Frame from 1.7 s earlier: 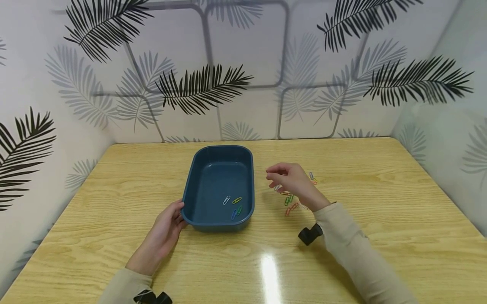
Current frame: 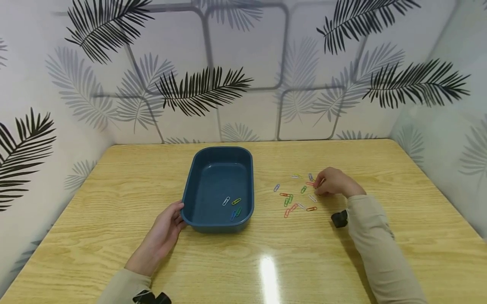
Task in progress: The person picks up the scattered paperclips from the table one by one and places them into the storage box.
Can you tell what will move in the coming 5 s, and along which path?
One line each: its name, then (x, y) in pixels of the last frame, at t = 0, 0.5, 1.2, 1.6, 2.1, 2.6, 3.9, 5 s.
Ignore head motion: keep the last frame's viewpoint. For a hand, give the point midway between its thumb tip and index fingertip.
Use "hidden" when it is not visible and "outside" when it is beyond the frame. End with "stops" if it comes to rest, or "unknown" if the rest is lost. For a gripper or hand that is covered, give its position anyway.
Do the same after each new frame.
yellow paperclip: hidden (311, 181) (283, 181) (269, 180) (254, 191) (249, 193) (246, 214) (246, 214)
right hand: (311, 187) (305, 183) (282, 181) (267, 177) (254, 183) (249, 185) (259, 172) (308, 177)

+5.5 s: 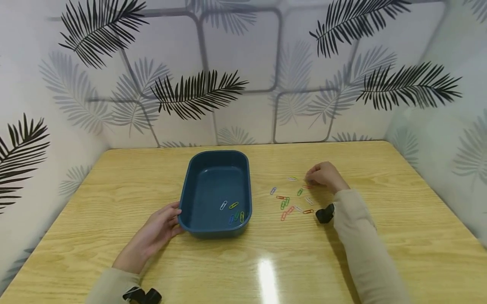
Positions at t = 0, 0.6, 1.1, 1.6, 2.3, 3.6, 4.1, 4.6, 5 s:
blue paperclip: hidden (306, 178) (294, 177) (275, 184) (250, 196) (246, 203) (246, 200) (242, 217) (242, 217)
right hand: (303, 176) (302, 172) (291, 172) (273, 175) (248, 186) (245, 192) (243, 188) (246, 187) (267, 173)

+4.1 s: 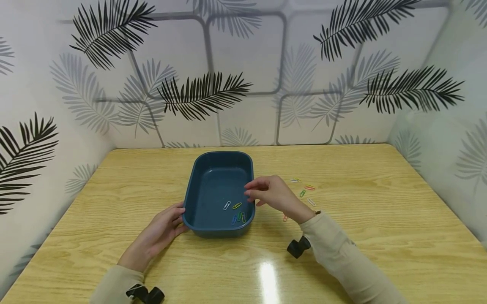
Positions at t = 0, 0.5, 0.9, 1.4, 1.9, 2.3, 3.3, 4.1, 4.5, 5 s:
blue paperclip: (249, 199) (245, 217) stops
white paperclip: (311, 202) (311, 202) (311, 202) (311, 202) (311, 202) (311, 202) (308, 197) (287, 196) (276, 196) (267, 198)
right hand: (247, 188) (250, 187) (270, 173) (292, 172) (303, 184) (306, 194) (301, 189) (283, 189) (275, 190) (266, 191)

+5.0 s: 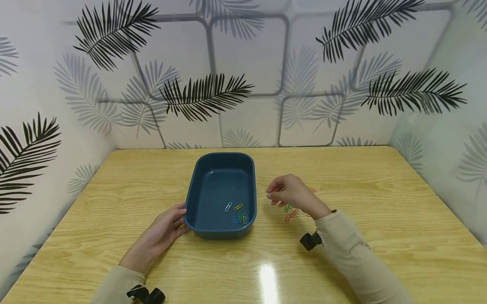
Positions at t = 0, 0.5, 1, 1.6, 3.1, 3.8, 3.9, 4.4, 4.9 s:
white paperclip: (269, 199) (257, 204) (252, 208) (251, 208) (240, 223) stops
right hand: (267, 192) (255, 195) (251, 198) (251, 197) (308, 172) (305, 183) (306, 185) (307, 185) (305, 179)

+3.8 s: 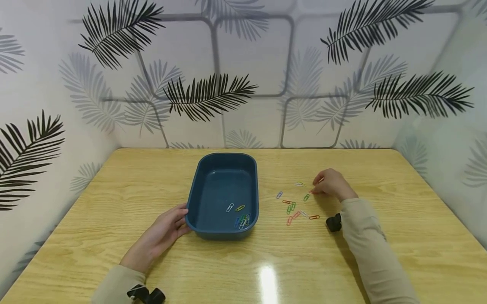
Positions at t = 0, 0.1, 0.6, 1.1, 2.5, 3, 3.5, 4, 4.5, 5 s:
yellow paperclip: hidden hidden (314, 188) (310, 184) (291, 184) (273, 187) (259, 198) (254, 203) (253, 204) (233, 223)
right hand: (308, 185) (308, 187) (310, 186) (308, 180) (288, 179) (272, 183) (259, 192) (254, 197) stops

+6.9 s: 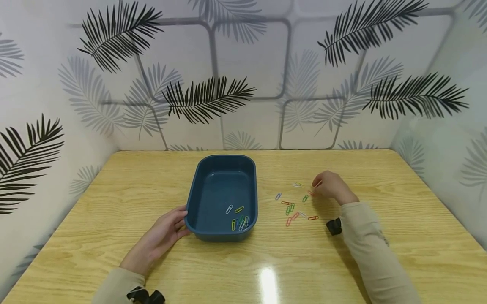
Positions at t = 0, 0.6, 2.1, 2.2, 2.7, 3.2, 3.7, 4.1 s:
pinkish-red paperclip: (311, 193) hidden (302, 179) (300, 180) (296, 184) (282, 193) (269, 198) (261, 203)
right hand: (308, 187) (307, 190) (297, 179) (296, 179) (292, 184) (281, 191) (269, 196) (261, 199)

